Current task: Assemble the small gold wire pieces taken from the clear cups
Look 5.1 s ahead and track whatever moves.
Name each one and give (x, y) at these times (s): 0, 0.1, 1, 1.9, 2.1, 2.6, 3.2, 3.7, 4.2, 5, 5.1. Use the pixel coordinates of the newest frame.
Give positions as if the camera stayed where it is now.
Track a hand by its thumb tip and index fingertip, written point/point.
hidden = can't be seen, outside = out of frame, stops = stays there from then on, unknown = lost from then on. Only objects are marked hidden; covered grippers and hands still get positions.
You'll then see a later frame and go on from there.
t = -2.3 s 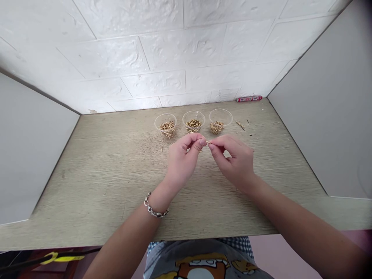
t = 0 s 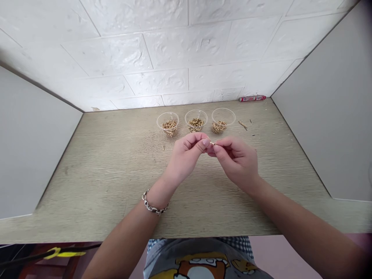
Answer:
small gold wire piece: (212, 143) (212, 143) (208, 145) (208, 146) (209, 146) (209, 146) (205, 151) (208, 146) (209, 146) (208, 150) (208, 152)
left hand: (211, 139)/(211, 147) (211, 139)/(211, 147) (204, 141)/(205, 147) (204, 143)/(205, 149) (206, 142)/(205, 149) (205, 143)/(206, 148) (203, 145)/(203, 150) (204, 144)/(205, 149) (205, 144)/(205, 150) (204, 146)/(205, 152) (205, 147)/(204, 152)
right hand: (214, 149)/(213, 152) (214, 149)/(213, 152) (213, 150)/(211, 154) (211, 151)/(209, 155) (211, 149)/(209, 153) (212, 151)/(209, 155) (206, 151)/(205, 157) (212, 150)/(209, 153) (214, 150)/(214, 155) (209, 153)/(208, 159) (208, 154)/(207, 160)

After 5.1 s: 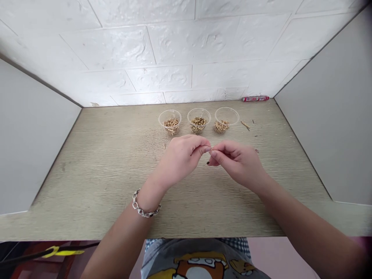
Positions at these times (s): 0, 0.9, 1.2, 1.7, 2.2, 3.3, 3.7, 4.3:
small gold wire piece: (211, 151) (215, 146) (218, 149) (218, 148) (215, 147) (211, 148) stops
left hand: (208, 147)/(207, 152) (212, 139)/(204, 157) (215, 141)/(208, 162) (216, 142)/(208, 160) (215, 140)/(210, 160) (209, 139)/(202, 158) stops
right hand: (211, 153)/(210, 159) (220, 145)/(217, 158) (223, 143)/(223, 159) (221, 143)/(221, 158) (218, 143)/(214, 156) (215, 148)/(211, 161) (214, 146)/(211, 160) (212, 145)/(211, 158)

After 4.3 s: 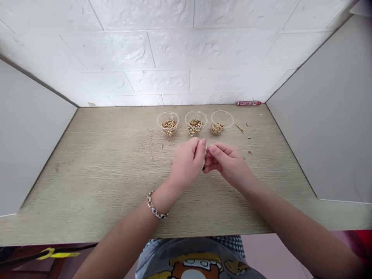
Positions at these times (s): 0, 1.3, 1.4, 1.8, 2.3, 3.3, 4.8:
left hand: (204, 140)/(199, 158) (206, 142)/(200, 158) (207, 142)/(201, 158) (204, 140)/(200, 157) (209, 142)/(200, 157) (211, 144)/(200, 158) (211, 147)/(199, 159)
right hand: (209, 146)/(207, 159) (209, 148)/(208, 160) (209, 148)/(208, 161) (208, 151)/(206, 161) (212, 154)/(210, 161) stops

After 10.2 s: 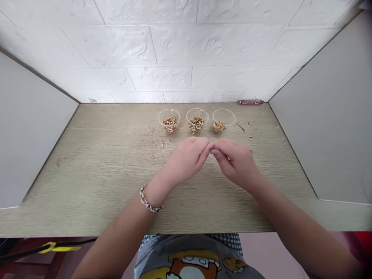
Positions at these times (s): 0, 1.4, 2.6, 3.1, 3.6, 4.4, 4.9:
small gold wire piece: hidden (206, 147) hidden (210, 143) (214, 144) (207, 157) (203, 165)
left hand: (214, 145)/(202, 158) (207, 135)/(205, 149) (209, 138)/(206, 151) (209, 136)/(204, 154) (211, 138)/(208, 157) (214, 150)/(209, 183) (220, 184)/(222, 206)
right hand: (212, 150)/(215, 160) (207, 152)/(205, 155) (208, 150)/(206, 158) (214, 147)/(209, 147) (214, 148)/(212, 151) (211, 153)/(210, 158) (205, 165)/(207, 171)

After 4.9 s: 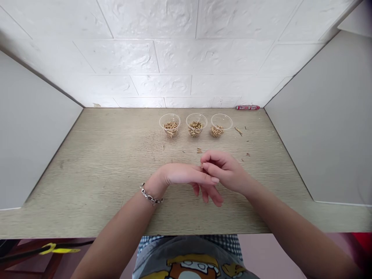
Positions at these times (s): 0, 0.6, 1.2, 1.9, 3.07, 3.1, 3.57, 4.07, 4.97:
small gold wire piece: (202, 167) (202, 161) (199, 157) (203, 156) (201, 153) (201, 153) (203, 157) (205, 159) (206, 155)
left hand: (218, 185)/(221, 207) (210, 174)/(215, 190) (214, 188)/(209, 182) (208, 169)/(203, 174) (201, 155)/(201, 152) (201, 156)/(201, 154) (204, 150)/(197, 158) (207, 147)/(197, 154) (210, 158)/(210, 155)
right hand: (204, 167)/(205, 172) (204, 163)/(203, 168) (207, 165)/(199, 167) (209, 155)/(204, 159) (204, 165)/(200, 169) (204, 165)/(200, 169) (213, 158)/(211, 164) (211, 162)/(216, 171) (210, 153)/(208, 158)

